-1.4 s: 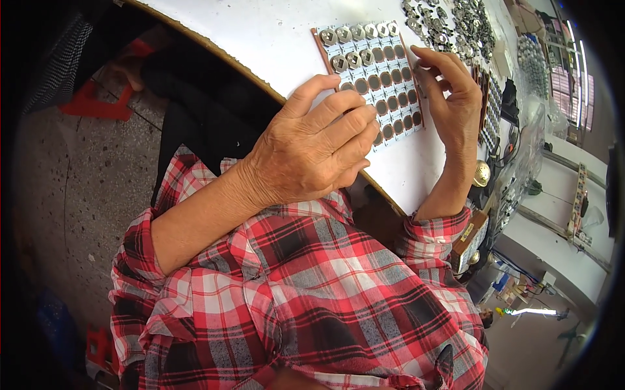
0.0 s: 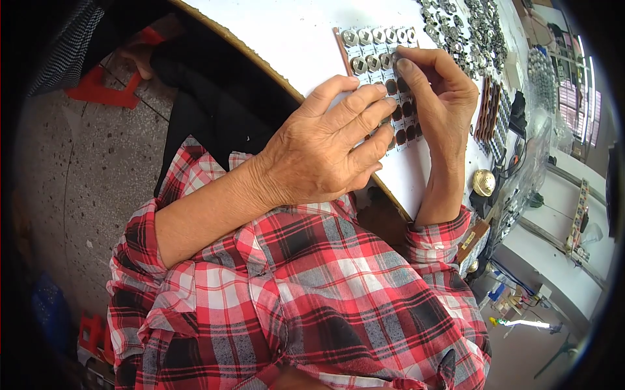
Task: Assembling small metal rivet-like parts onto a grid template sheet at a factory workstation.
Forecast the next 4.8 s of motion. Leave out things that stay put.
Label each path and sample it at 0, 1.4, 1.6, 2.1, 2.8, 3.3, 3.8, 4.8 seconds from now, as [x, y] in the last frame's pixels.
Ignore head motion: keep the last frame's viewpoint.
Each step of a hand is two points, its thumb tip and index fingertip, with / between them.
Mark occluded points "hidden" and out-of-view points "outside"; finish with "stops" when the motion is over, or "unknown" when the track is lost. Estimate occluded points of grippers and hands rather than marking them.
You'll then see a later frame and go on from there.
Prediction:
small round silver metal part: hidden [425, 72] [417, 70] [408, 67] [404, 63] stops
right hand: [402, 64]/[402, 52] [433, 72]/[428, 61] [422, 70]/[421, 52] [414, 68]/[410, 53] [406, 66]/[415, 45] [471, 79]/[471, 74] [455, 83]/[455, 79] [461, 75]/[461, 67]

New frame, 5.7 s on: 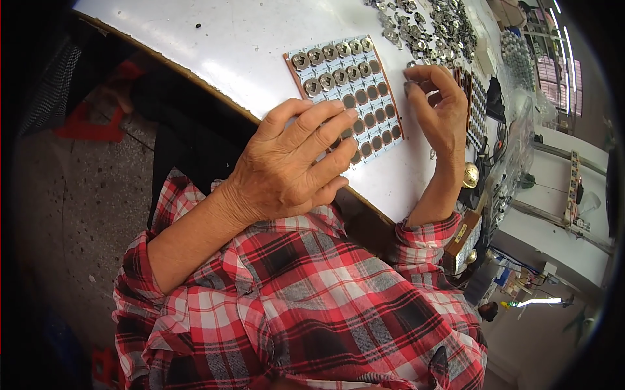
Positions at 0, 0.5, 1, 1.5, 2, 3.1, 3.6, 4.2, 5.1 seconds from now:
small round silver metal part: hidden hidden [422, 65] [420, 62] [394, 64] [377, 67] [374, 60] stops
small round silver metal part: hidden hidden hidden hidden hidden hidden [423, 60] [430, 56] [363, 83]
right hand: [415, 82]/[413, 74] [438, 75]/[440, 60] [420, 72]/[422, 59] [420, 65]/[416, 63] [400, 65]/[395, 56] [385, 71]/[378, 60] [422, 64]/[420, 56] [437, 56]/[422, 53] [365, 88]/[367, 76]

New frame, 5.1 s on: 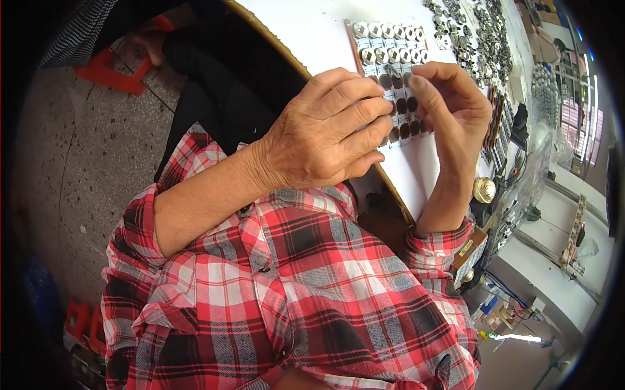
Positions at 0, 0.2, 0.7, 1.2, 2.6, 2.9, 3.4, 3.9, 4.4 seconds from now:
small round silver metal part: [411, 75] [387, 69] [375, 68] [360, 68] hidden hidden hidden hidden hidden
small round silver metal part: hidden hidden hidden hidden [417, 62] [425, 66] [385, 81] [379, 84] [376, 82]
right hand: [413, 80]/[416, 69] [393, 75]/[396, 67] [421, 73]/[413, 61] [395, 77]/[396, 57] [419, 62]/[418, 44] [427, 69]/[430, 48] [396, 81]/[394, 56] [390, 79]/[397, 52] [392, 85]/[394, 60]

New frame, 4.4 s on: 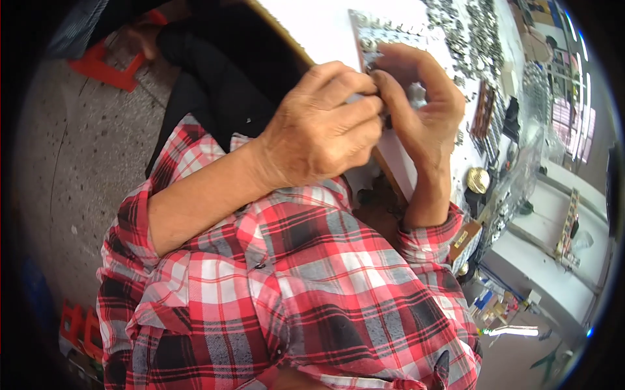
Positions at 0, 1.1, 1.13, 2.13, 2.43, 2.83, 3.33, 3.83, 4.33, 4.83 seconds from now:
light blue grid sheet with dark round pads: [394, 72] [395, 70] [394, 70] [393, 73] [394, 68] [394, 69] [394, 70] [379, 66] [386, 72] [388, 71]
small round silver metal part: hidden [397, 63] [395, 63] [386, 69] stops
small round silver metal part: hidden hidden hidden hidden hidden [458, 87] [449, 73] [429, 64] [399, 58] [393, 68]
left hand: [363, 133]/[377, 119] [365, 132]/[377, 115] [366, 132]/[377, 115] [369, 132]/[384, 116] [365, 126]/[377, 110] [364, 126]/[377, 110] [363, 129]/[375, 112] [359, 135]/[366, 112] [364, 134]/[373, 114] [363, 135]/[370, 116]
right hand: [386, 72]/[388, 48] [399, 65]/[398, 51] [396, 66]/[396, 50] [391, 73]/[388, 62] [467, 89]/[469, 83] [459, 87]/[460, 84] [448, 73]/[449, 66] [429, 65]/[430, 58] [402, 62]/[400, 44] [397, 67]/[400, 59]

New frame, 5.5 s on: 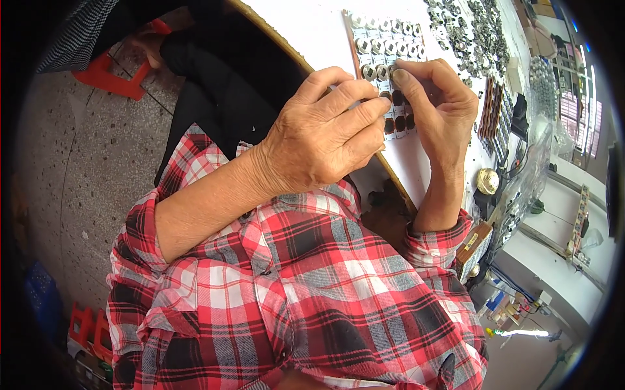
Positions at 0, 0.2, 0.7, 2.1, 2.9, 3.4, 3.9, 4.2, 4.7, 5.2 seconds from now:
small round silver metal part: hidden hidden [436, 44] [422, 100] [404, 74] stops
small round silver metal part: hidden hidden hidden hidden hidden hidden [446, 51] [447, 61] [421, 66] [412, 71]
left hand: [368, 140]/[375, 122] [371, 141]/[376, 124] [370, 139]/[372, 125] [399, 108]/[405, 98] [372, 143]/[376, 99] [370, 142]/[374, 100] [377, 141]/[375, 96] [380, 143]/[377, 97] [374, 142]/[375, 101] [374, 144]/[389, 97]
right hand: [399, 75]/[399, 64] [398, 77]/[398, 67] [440, 49]/[441, 45] [447, 86]/[427, 70] [411, 71]/[410, 64] [399, 72]/[399, 67] [450, 60]/[450, 45] [454, 62]/[448, 55] [418, 73]/[416, 63] [415, 75]/[413, 67]

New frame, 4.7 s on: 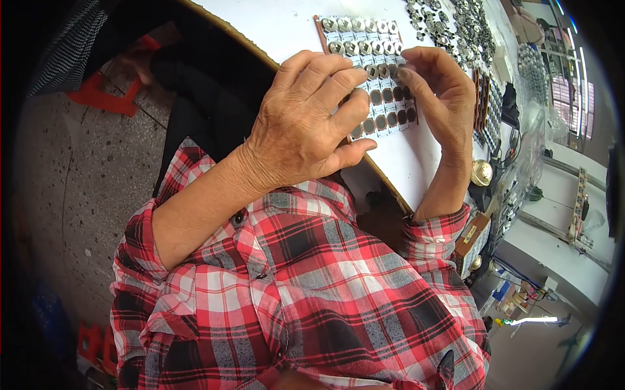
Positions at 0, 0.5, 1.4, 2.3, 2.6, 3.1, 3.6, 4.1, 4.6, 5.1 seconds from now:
light blue grid sheet with dark round pads: [368, 78] [369, 78] [368, 78] [366, 85] [366, 86] [362, 81] [369, 67] [378, 64] stops
small round silver metal part: hidden hidden [439, 68] [408, 71] [404, 72] [406, 53] stops
small round silver metal part: hidden hidden hidden hidden hidden hidden [453, 77] [416, 89] [374, 84] [366, 90]
left hand: [361, 143]/[359, 103] [362, 146]/[373, 98] [355, 140]/[369, 95] [384, 152]/[380, 100] [385, 154]/[378, 100] [374, 151]/[372, 99] [385, 123]/[394, 68] [357, 70]/[380, 37] [351, 68]/[378, 33] [352, 63]/[379, 37]
right hand: [401, 72]/[398, 62] [398, 74]/[396, 66] [441, 76]/[438, 66] [408, 77]/[407, 64] [408, 80]/[406, 66] [414, 76]/[412, 59] [454, 83]/[453, 79] [427, 91]/[422, 83] [381, 85]/[377, 67] [375, 91]/[370, 75]

